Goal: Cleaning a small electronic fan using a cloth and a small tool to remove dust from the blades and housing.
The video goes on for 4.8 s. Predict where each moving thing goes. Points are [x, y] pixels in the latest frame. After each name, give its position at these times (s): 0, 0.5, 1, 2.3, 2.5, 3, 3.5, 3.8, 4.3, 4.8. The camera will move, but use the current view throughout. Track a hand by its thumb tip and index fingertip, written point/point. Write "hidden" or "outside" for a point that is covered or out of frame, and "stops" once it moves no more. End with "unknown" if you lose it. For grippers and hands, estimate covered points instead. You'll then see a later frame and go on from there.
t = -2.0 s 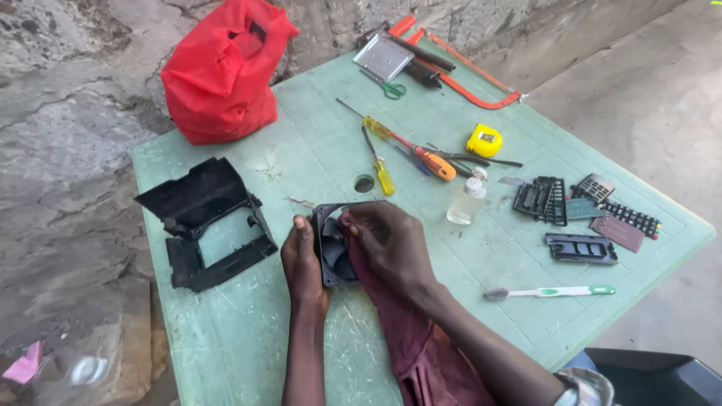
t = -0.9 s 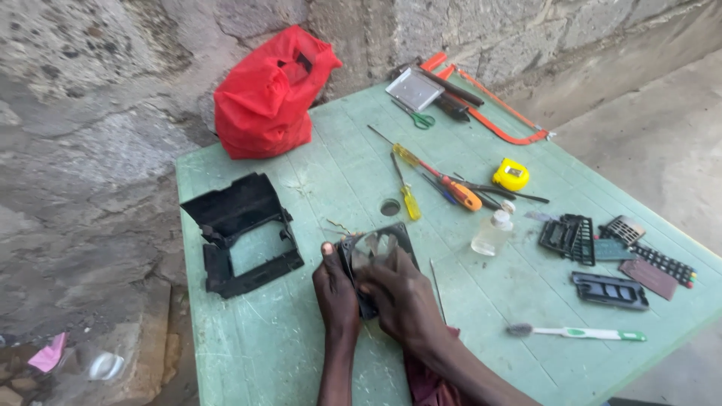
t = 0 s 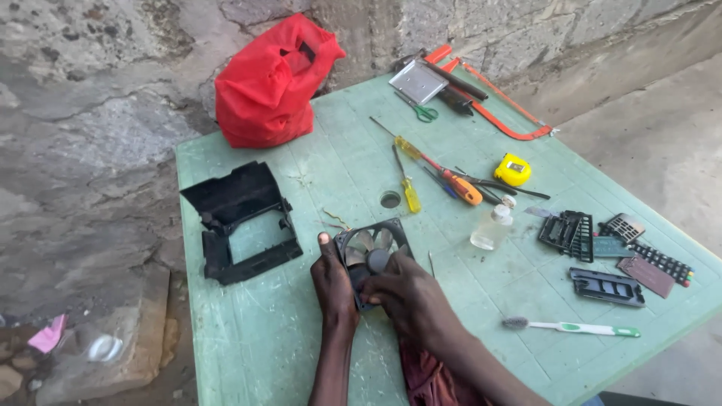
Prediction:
maroon cloth: [431, 378] [427, 387] [406, 357] [417, 399] [441, 337] [417, 386] [413, 391] [408, 387] [418, 373] [423, 397]
left hand: [322, 236]/[359, 251] [324, 240]/[363, 254] [317, 239]/[355, 253] [329, 243]/[361, 258] [327, 242]/[358, 253] [324, 244]/[359, 258] [326, 244]/[361, 264] [324, 244]/[358, 242] [327, 242]/[358, 264] [335, 243]/[365, 244]
right hand: [367, 292]/[363, 296] [371, 279]/[367, 274] [368, 282]/[352, 277] [391, 309]/[357, 264] [375, 303]/[353, 269] [385, 303]/[370, 283] [382, 304]/[347, 260] [358, 306]/[342, 282] [401, 296]/[381, 267] [380, 297]/[366, 258]

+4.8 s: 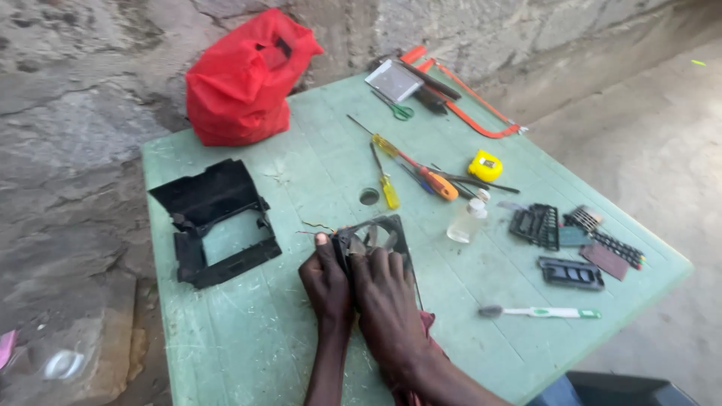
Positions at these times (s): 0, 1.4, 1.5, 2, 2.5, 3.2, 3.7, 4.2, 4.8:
small black cooling fan: [372, 256] [377, 259] [375, 262] [371, 262] [379, 258] [373, 257] [377, 260] [390, 259] [392, 260]
maroon cloth: [411, 383] [423, 387] [422, 386] [434, 361] [423, 378] [429, 376] [437, 373] [443, 381] [438, 390]
left hand: [320, 237]/[349, 237] [321, 238]/[353, 254] [320, 240]/[352, 259] [313, 233]/[357, 248] [337, 233]/[361, 257] [334, 233]/[358, 258] [347, 233]/[365, 261] [355, 227]/[377, 256] [360, 236]/[375, 253]
right hand: [366, 289]/[351, 251] [356, 283]/[342, 265] [358, 293]/[342, 277] [410, 256]/[404, 231] [360, 259]/[349, 250] [359, 255]/[351, 254] [385, 257]/[378, 247] [387, 276]/[378, 272] [385, 276]/[383, 248]

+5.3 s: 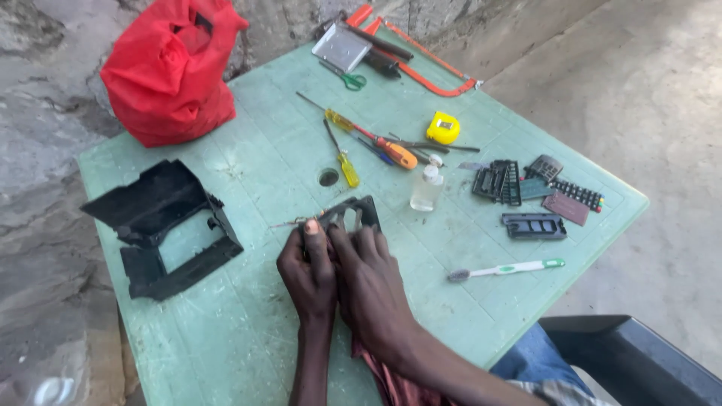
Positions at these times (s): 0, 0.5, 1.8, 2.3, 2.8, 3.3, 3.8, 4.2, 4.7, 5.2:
maroon cloth: [389, 381] [392, 377] [402, 370] [399, 361] [399, 362] [403, 359] [411, 352] [400, 371] [407, 364] [410, 342]
left hand: [309, 226]/[325, 248] [314, 228]/[331, 237] [295, 225]/[309, 257] [301, 224]/[319, 255] [298, 221]/[333, 249] [297, 232]/[328, 254] [283, 231]/[314, 255] [294, 231]/[306, 261] [299, 233]/[329, 255] [302, 223]/[331, 243]
right hand: [331, 266]/[326, 242] [351, 287]/[334, 261] [332, 261]/[326, 243] [344, 253]/[331, 230] [341, 252]/[325, 236] [338, 229]/[358, 246] [332, 265]/[342, 262] [335, 255]/[325, 234] [344, 233]/[368, 239] [341, 250]/[383, 255]

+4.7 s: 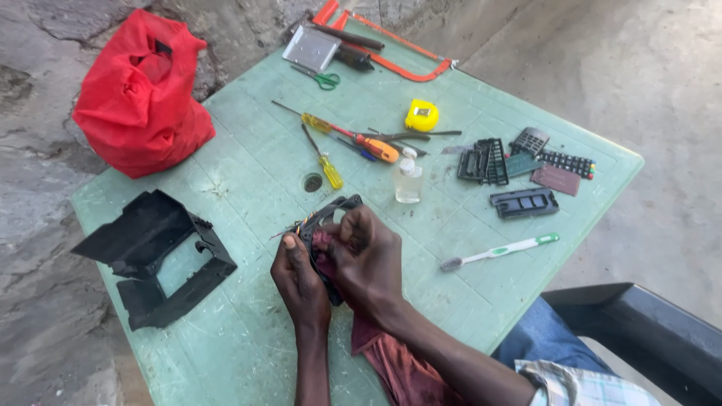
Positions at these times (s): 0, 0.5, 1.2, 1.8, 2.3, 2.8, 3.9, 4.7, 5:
small black cooling fan: [332, 245] [331, 242] [316, 244] [317, 249] [319, 249] [323, 245] [324, 246] [314, 247] [307, 250]
maroon cloth: [395, 363] [396, 341] [390, 346] [403, 342] [396, 346] [399, 382] [394, 376] [401, 345] [389, 337]
left hand: [280, 243]/[314, 260] [277, 234]/[311, 249] [261, 240]/[299, 230] [259, 232]/[305, 233] [258, 248]/[292, 253] [276, 246]/[296, 267] [286, 250]/[303, 259] [290, 245]/[277, 231] [286, 255]/[272, 226]
right hand: [319, 239]/[343, 242] [320, 256]/[360, 257] [302, 244]/[339, 254] [321, 279]/[355, 268] [335, 251]/[323, 226] [317, 276]/[306, 248] [323, 264]/[309, 243] [372, 252]/[361, 249] [342, 242]/[331, 226]

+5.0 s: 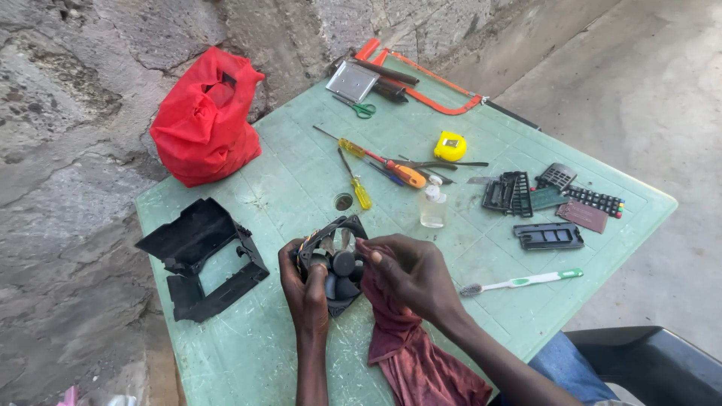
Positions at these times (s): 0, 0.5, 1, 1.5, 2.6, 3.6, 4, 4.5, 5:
maroon cloth: [408, 350] [405, 355] [414, 356] [399, 331] [398, 347] [396, 343] [387, 347] [391, 342] [371, 311]
left hand: [319, 266]/[308, 240] [312, 253]/[304, 242] [324, 255]/[311, 245] [331, 256]/[316, 244] [321, 256]/[310, 247] [319, 257]/[308, 251] [319, 262]/[309, 256] [320, 260]/[311, 253] [318, 258]/[311, 249]
right hand: [370, 257]/[361, 242] [337, 232]/[335, 228] [351, 253]/[339, 238] [350, 247]/[348, 252] [338, 245]/[339, 254] [350, 237]/[339, 228] [317, 244]/[324, 251] [345, 241]/[332, 234] [352, 219]/[354, 218]

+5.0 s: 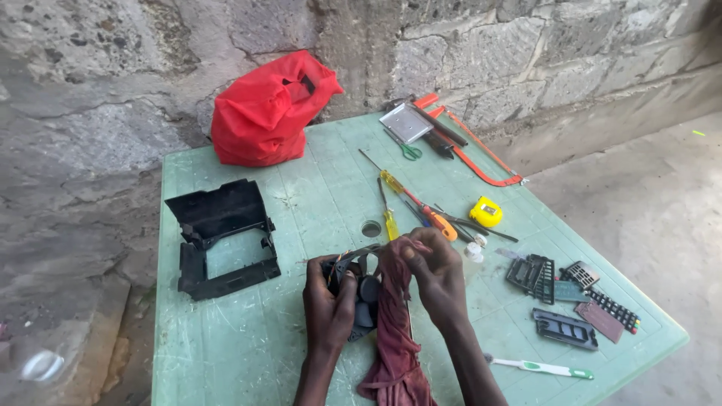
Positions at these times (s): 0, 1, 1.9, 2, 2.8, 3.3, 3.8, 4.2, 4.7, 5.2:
small black cooling fan: [357, 290] [359, 296] [362, 294] [365, 291] [363, 283] [369, 275] [368, 267] [378, 266] [389, 268] [385, 269]
maroon cloth: [395, 344] [397, 360] [396, 357] [401, 352] [406, 362] [412, 370] [417, 377] outside outside outside
left hand: [348, 273]/[341, 262] [347, 279]/[337, 266] [348, 280]/[341, 264] [346, 278]/[339, 264] [349, 291]/[343, 260] [365, 292]/[352, 252] [365, 287]/[356, 258] [370, 282]/[364, 253] [377, 285]/[376, 257] [377, 285]/[367, 254]
right hand: [402, 246]/[401, 246] [376, 273]/[375, 276] [377, 287]/[370, 283] [423, 275]/[419, 273] [388, 267]/[382, 265] [391, 266]/[392, 263] [396, 261]/[393, 264] [371, 298]/[364, 257] [387, 305]/[382, 260] [387, 299]/[371, 262]

